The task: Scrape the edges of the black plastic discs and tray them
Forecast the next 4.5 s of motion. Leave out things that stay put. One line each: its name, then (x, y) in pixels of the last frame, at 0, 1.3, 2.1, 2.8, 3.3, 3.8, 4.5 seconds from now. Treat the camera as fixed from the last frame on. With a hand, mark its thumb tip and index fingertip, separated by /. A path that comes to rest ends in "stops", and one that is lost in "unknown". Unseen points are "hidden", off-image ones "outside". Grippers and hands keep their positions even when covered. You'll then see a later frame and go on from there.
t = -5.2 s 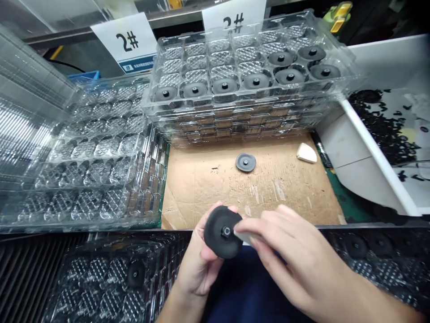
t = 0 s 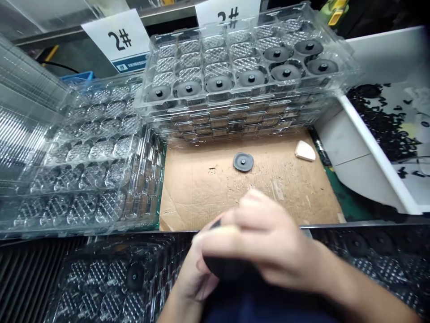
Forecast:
black plastic disc: (223, 257) hidden (210, 241) (194, 247) (181, 252) (167, 244) (216, 254)
white wedge sponge: (200, 239) (218, 260) (211, 270) (181, 253) (208, 194) (210, 204) (210, 204)
left hand: (216, 254)/(227, 214) (235, 250)/(245, 226) (208, 253)/(204, 215) unknown
right hand: (233, 232)/(208, 240) (252, 246)/(224, 253) (216, 270)/(195, 261) (199, 258)/(181, 258) (208, 194)/(199, 192) (221, 213)/(211, 214) (238, 249)/(230, 242)

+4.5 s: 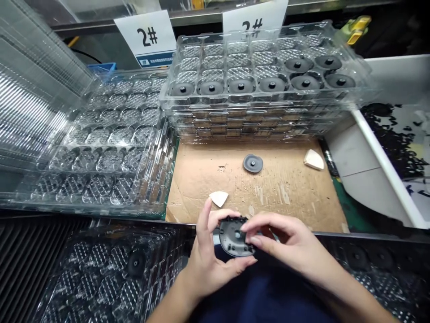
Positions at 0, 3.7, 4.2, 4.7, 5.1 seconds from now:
black plastic disc: (236, 236) (116, 190) stops
black plastic disc: hidden outside (309, 290) (242, 226) (215, 220)
right hand: (250, 239)/(243, 232) outside outside/(289, 258) (243, 262)/(228, 208) (218, 239)/(215, 200)

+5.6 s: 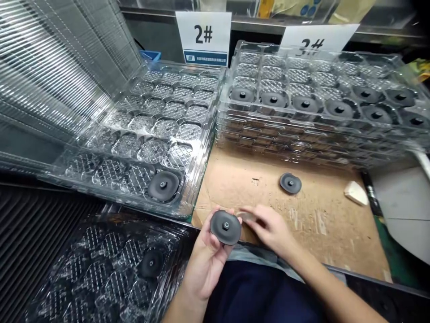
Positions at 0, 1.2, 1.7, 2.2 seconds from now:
black plastic disc: (225, 227) (313, 266) (345, 269) (318, 243)
white wedge sponge: (245, 216) (345, 247) (357, 213) (363, 232)
left hand: (216, 233)/(220, 209) (322, 264)/(299, 227) (358, 277)/(322, 232) (323, 254)/(299, 216)
right hand: (247, 218)/(239, 212) (389, 281)/(342, 260) (367, 224)/(347, 210) (371, 241)/(354, 217)

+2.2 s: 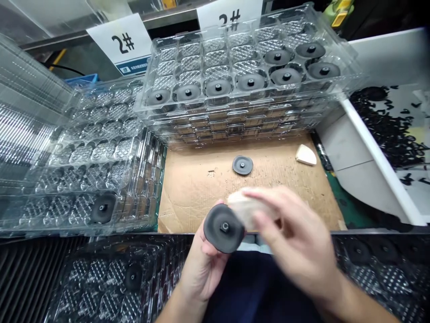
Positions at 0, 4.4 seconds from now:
black plastic disc: (224, 228) (220, 240)
white wedge sponge: (247, 210) (212, 210)
left hand: (209, 242)/(222, 205) (197, 254)/(223, 216)
right hand: (252, 216)/(238, 198) (221, 216)/(206, 212)

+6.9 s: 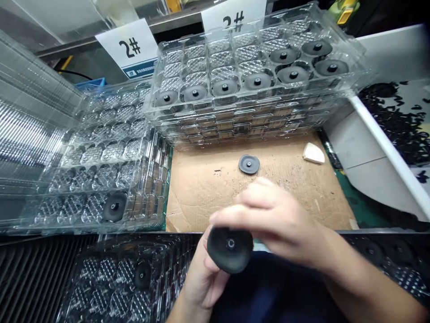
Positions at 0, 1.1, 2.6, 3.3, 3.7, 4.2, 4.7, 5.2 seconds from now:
black plastic disc: (230, 247) (226, 233) (212, 245) (194, 261) (196, 235) (200, 228) (213, 226) (215, 228)
white wedge sponge: (215, 218) (254, 209) (196, 224) (199, 246) (221, 277) (228, 198) stops
left hand: (220, 255)/(228, 216) (207, 242)/(222, 210) (197, 267)/(209, 216) (189, 252)/(216, 228) (181, 253)/(195, 212) (176, 237)/(197, 208) (189, 231)/(210, 204) (192, 232)/(214, 208)
right hand: (235, 222)/(212, 228) (256, 208)/(245, 204) (227, 233)/(203, 228) (215, 242)/(194, 255) (234, 261)/(220, 269) (235, 211)/(226, 204) (245, 227)/(235, 224) (248, 225)/(243, 228)

